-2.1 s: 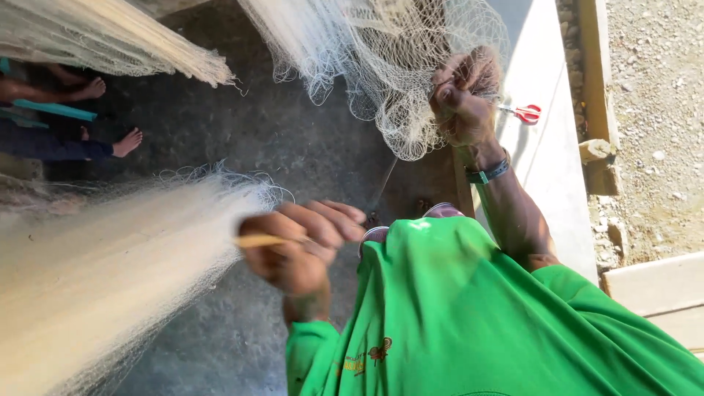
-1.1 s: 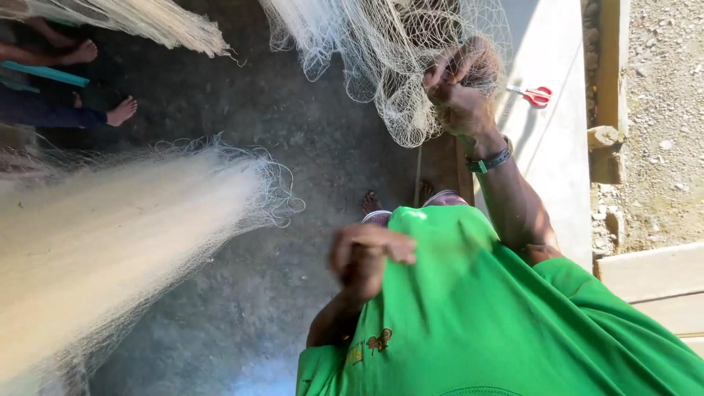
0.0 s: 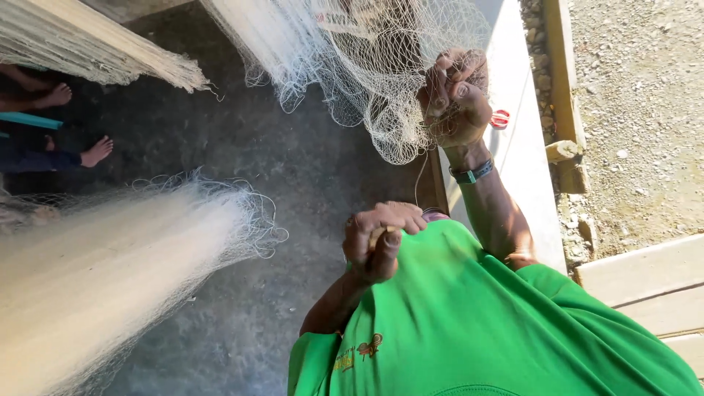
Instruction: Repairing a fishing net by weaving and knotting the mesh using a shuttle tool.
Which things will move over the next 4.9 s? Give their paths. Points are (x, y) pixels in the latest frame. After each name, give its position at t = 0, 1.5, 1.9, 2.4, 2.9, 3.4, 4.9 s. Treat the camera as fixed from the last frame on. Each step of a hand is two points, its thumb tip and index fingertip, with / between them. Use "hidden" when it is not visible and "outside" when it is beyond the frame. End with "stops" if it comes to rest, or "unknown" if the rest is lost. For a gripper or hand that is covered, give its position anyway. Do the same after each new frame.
white mesh fishing net: (396, 72) (396, 74) (395, 74) (392, 74) (387, 66) (392, 71) (380, 68)
thin wooden netting needle: (383, 231) (406, 110) (404, 110) (400, 109) (421, 111) (429, 171) (405, 109)
left hand: (393, 235)/(399, 226) (393, 121)/(394, 114) (390, 123)/(393, 117) (392, 119)/(389, 111) (424, 117)/(412, 102) (421, 209)/(426, 213) (401, 121)/(393, 101)
right hand: (453, 89)/(451, 65) (451, 89)/(432, 98) (438, 96)/(443, 108) (441, 94)/(432, 107) (426, 106)/(424, 110) (452, 88)/(436, 98) (444, 89)/(423, 102)

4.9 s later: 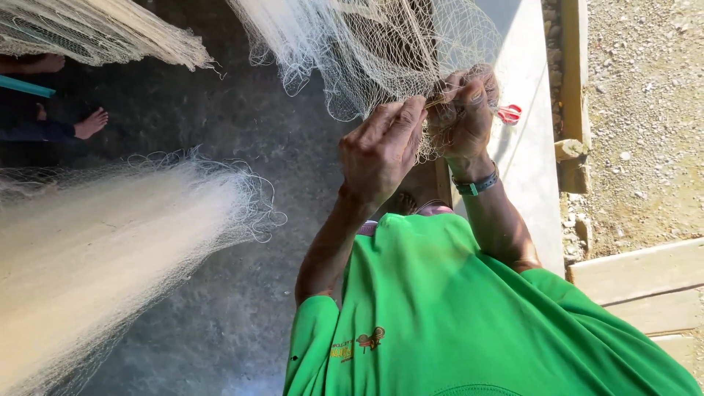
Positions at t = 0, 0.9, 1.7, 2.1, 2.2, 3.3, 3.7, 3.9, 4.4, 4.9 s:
white mesh fishing net: (405, 57) (410, 66) (408, 63) (409, 62) (415, 58) (381, 59) (405, 60) (417, 60) (458, 62) (388, 52)
thin wooden netting needle: (431, 103) (446, 190) (272, 265) (163, 220) (144, 225) (228, 73) hidden hidden hidden hidden
left hand: (425, 116)/(420, 95) (454, 205)/(439, 203) (266, 277)/(269, 255) (202, 226)/(208, 201) (201, 221)/(200, 199) (218, 71)/(223, 71) (346, 138)/(348, 133) (414, 202)/(411, 199) (484, 234)/(486, 226) (428, 231)/(435, 222)
right hand: (472, 84)/(448, 97) (444, 106)/(467, 50) (444, 99)/(458, 79) (442, 98)/(478, 41) (446, 96)/(447, 83) (436, 63)/(430, 73) unknown

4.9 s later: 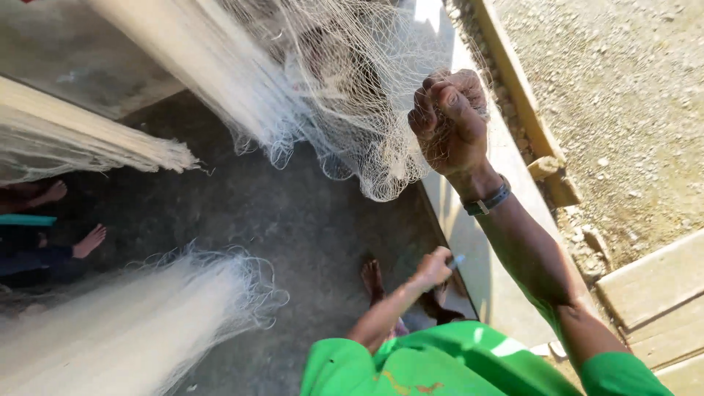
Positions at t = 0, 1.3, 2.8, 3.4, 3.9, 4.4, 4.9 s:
white mesh fishing net: (368, 99) (345, 130) (331, 125) (310, 124) (332, 128) (302, 106) (314, 91)
small silver knife: (455, 262) (320, 178) (316, 148) (327, 151) (339, 155) hidden hidden
left hand: (446, 269)/(450, 258) (357, 190)/(325, 170) (325, 151)/(316, 149) (357, 174)/(344, 151) (328, 161)/(345, 178) (345, 148)/(361, 165) (332, 150)/(356, 163)
right hand: (443, 101)/(431, 98) (368, 175)/(356, 160) (393, 131)/(380, 125) (413, 146)/(412, 145) (382, 159)/(373, 151) (345, 149)/(364, 151) (406, 115)/(410, 107)

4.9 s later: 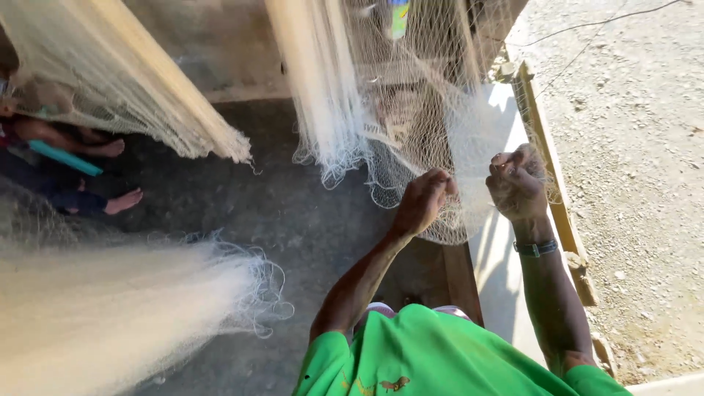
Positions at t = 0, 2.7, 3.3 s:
white mesh fishing net: (440, 132) (436, 141) (425, 92)
left hand: (440, 178)/(452, 194) (525, 290)/(507, 295) outside
right hand: (505, 169)/(513, 164) (639, 95)/(621, 89) (577, 102)/(588, 105)

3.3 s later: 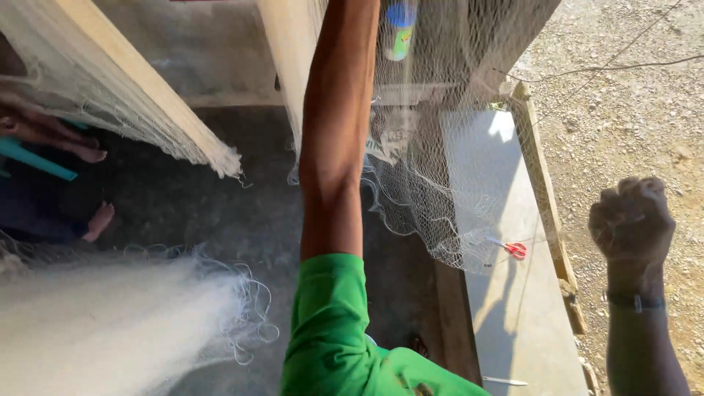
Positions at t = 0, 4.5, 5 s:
white mesh fishing net: (451, 154) (437, 151) (430, 234)
slim teal and brown hand tool: hidden (226, 165) (391, 322)
left hand: (291, 24)/(289, 51) (235, 155)/(250, 167) (398, 299)/(416, 310)
right hand: (625, 191)/(641, 200) (610, 222)/(615, 229) (495, 256)/(483, 255)

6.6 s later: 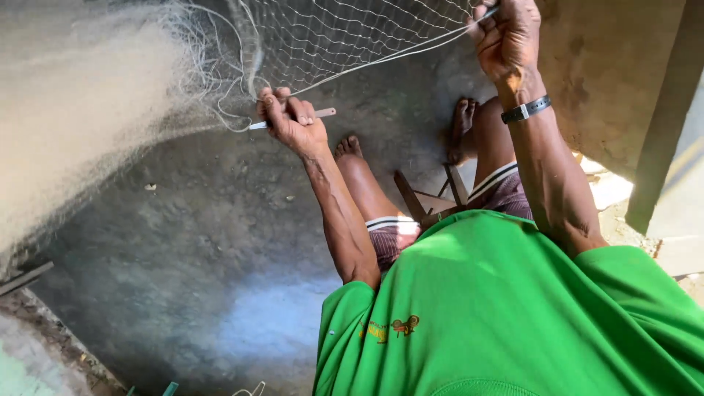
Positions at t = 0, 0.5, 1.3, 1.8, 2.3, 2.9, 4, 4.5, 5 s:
white mesh fishing net: (347, 33) (405, 74) (453, 175) (436, 170) (415, 208) (386, 199) (383, 196) (363, 245) (297, 239)
slim teal and brown hand tool: (293, 119) (323, 212) (357, 279) (355, 294) (332, 269) (281, 249) (382, 262) (376, 306) (285, 332)
left hand: (267, 100)/(268, 94) (283, 204)/(287, 204) (344, 268)/(347, 257) (354, 283)/(355, 262) (311, 260)/(315, 242) (249, 246)/(252, 228) (382, 251)/(388, 231) (356, 299)/(360, 291) (248, 345)/(253, 331)
right hand: outside/(494, 0) (562, 82)/(554, 78) (670, 103)/(661, 102) (665, 82)/(652, 86) (672, 203)/(655, 195) (525, 226)/(520, 211) (413, 261)/(412, 246) (452, 266)/(404, 250) (465, 107)/(457, 118)

